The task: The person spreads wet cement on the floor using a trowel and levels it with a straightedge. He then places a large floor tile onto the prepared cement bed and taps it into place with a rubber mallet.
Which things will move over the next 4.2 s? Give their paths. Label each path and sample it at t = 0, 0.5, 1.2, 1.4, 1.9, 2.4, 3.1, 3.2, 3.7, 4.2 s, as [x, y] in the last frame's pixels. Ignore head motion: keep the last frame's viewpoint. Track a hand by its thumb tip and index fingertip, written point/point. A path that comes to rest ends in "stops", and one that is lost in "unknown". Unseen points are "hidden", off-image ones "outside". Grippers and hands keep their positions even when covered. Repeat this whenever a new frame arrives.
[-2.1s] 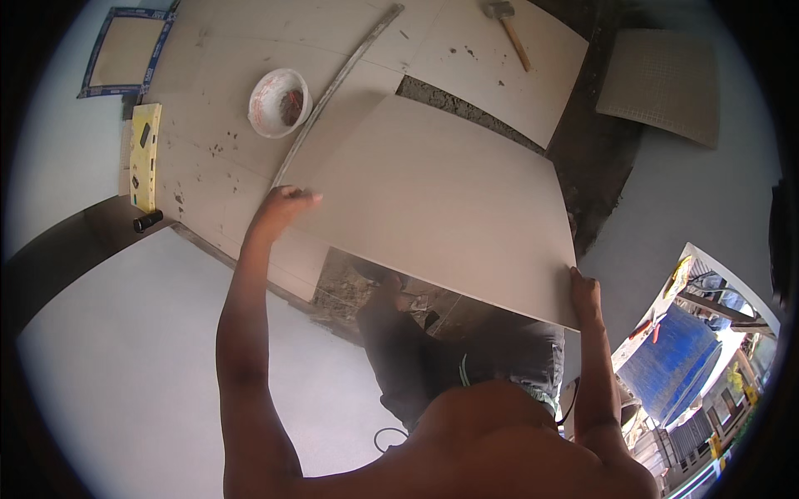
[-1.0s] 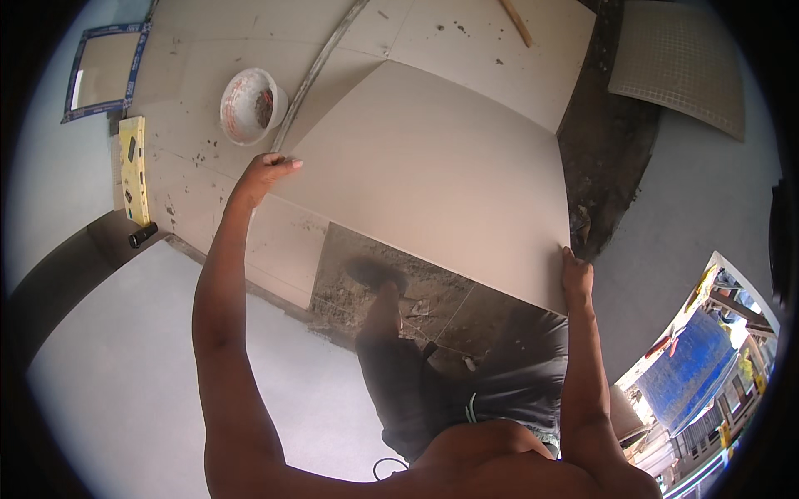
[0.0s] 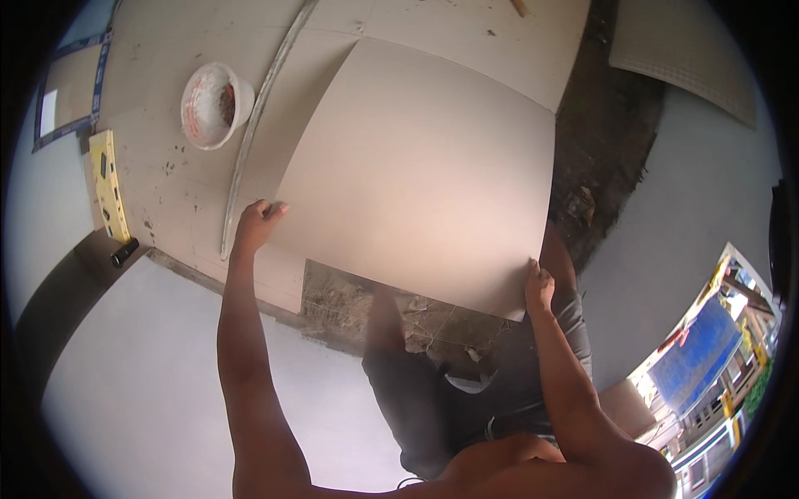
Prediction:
large glossy beige floor tile: [418, 175] [427, 153] [431, 159] [436, 165] [434, 149] [436, 146] [421, 152] [417, 149] [422, 153] [413, 158]
left hand: [286, 208]/[269, 218] [316, 212]/[298, 217] [317, 198]/[302, 204] [356, 193]/[314, 193] [368, 188]/[323, 189] [371, 191]/[328, 192] [371, 195]/[325, 196] [370, 196]/[324, 195] [353, 211]/[315, 205] [335, 210]/[300, 206]
right hand: [533, 259]/[531, 273] [505, 255]/[502, 261] [497, 243]/[500, 253] [483, 204]/[495, 203] [418, 90]/[420, 62] [424, 92]/[427, 63] [369, 115]/[356, 89] [358, 120]/[347, 94] [462, 108]/[471, 84] [457, 112]/[462, 88]

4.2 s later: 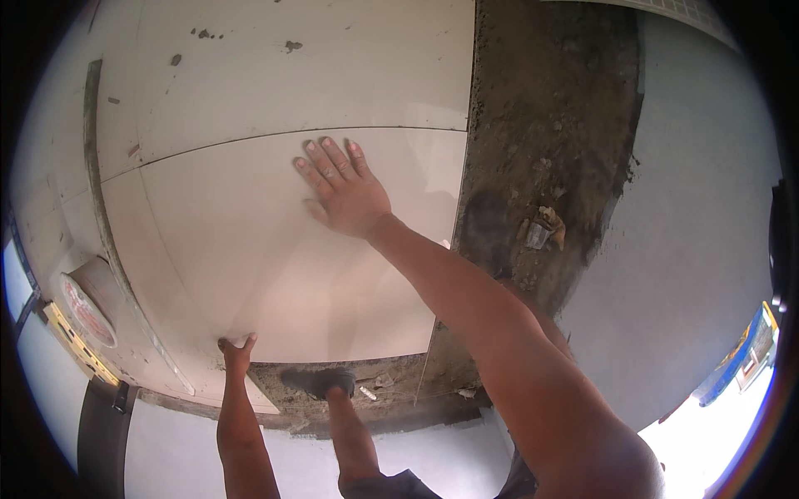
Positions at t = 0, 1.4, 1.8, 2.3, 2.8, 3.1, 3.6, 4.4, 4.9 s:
large glossy beige floor tile: [300, 256] [271, 247] [264, 269] stops
rubber mallet with wooden handle: hidden outside [306, 176] [302, 166] [290, 164] [278, 160] [158, 337] [158, 347] [159, 369]
left hand: [253, 335]/[222, 336] [204, 250]/[182, 280] [210, 236]/[188, 265] [211, 236]/[185, 267] [207, 238]/[184, 264] [208, 246]/[180, 257] [273, 317]/[233, 291] [280, 306]/[252, 277] [272, 315]/[240, 290]
right hand: [309, 202]/[301, 158] outside [358, 200]/[396, 188] [361, 193]/[395, 189] [351, 188]/[384, 182] [336, 185]/[368, 171] [157, 331]/[157, 321] [168, 351]/[161, 344] [176, 358]/[163, 354]

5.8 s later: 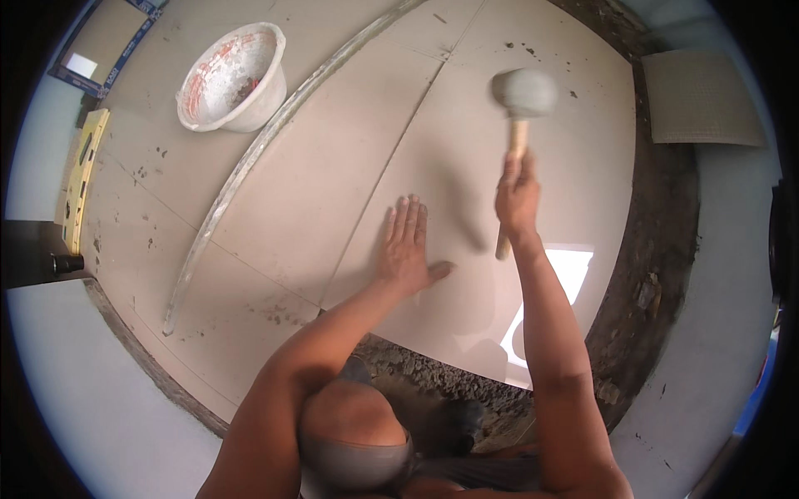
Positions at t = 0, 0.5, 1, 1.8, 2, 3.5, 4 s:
rubber mallet with wooden handle: [519, 135] [612, 209] [477, 297] [575, 177] [559, 150] [590, 198] [538, 117]
left hand: [451, 265]/[418, 207] [364, 267]/[390, 201] [367, 268]/[394, 193] unknown
right hand: [510, 153]/[515, 151] [590, 286]/[570, 289] [502, 348]/[506, 351] [565, 239]/[555, 250] [565, 222]/[557, 251] [585, 249]/[571, 265] [540, 198]/[531, 227]

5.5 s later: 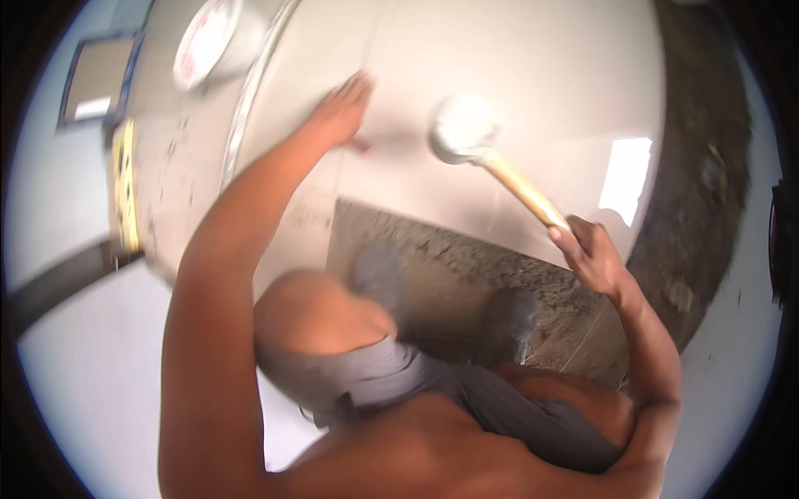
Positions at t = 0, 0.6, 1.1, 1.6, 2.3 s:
rubber mallet with wooden handle: [497, 166] [636, 58] [593, 6] outside [507, 5]
left hand: [372, 138]/[379, 66] [480, 129]/[497, 50] [478, 127]/[484, 44] [448, 105]/[413, 32] [445, 104]/[412, 32]
right hand: [555, 231]/[567, 240] [637, 118]/[627, 142] [619, 78]/[614, 104] [544, 28]/[561, 63] [546, 69]/[561, 99]

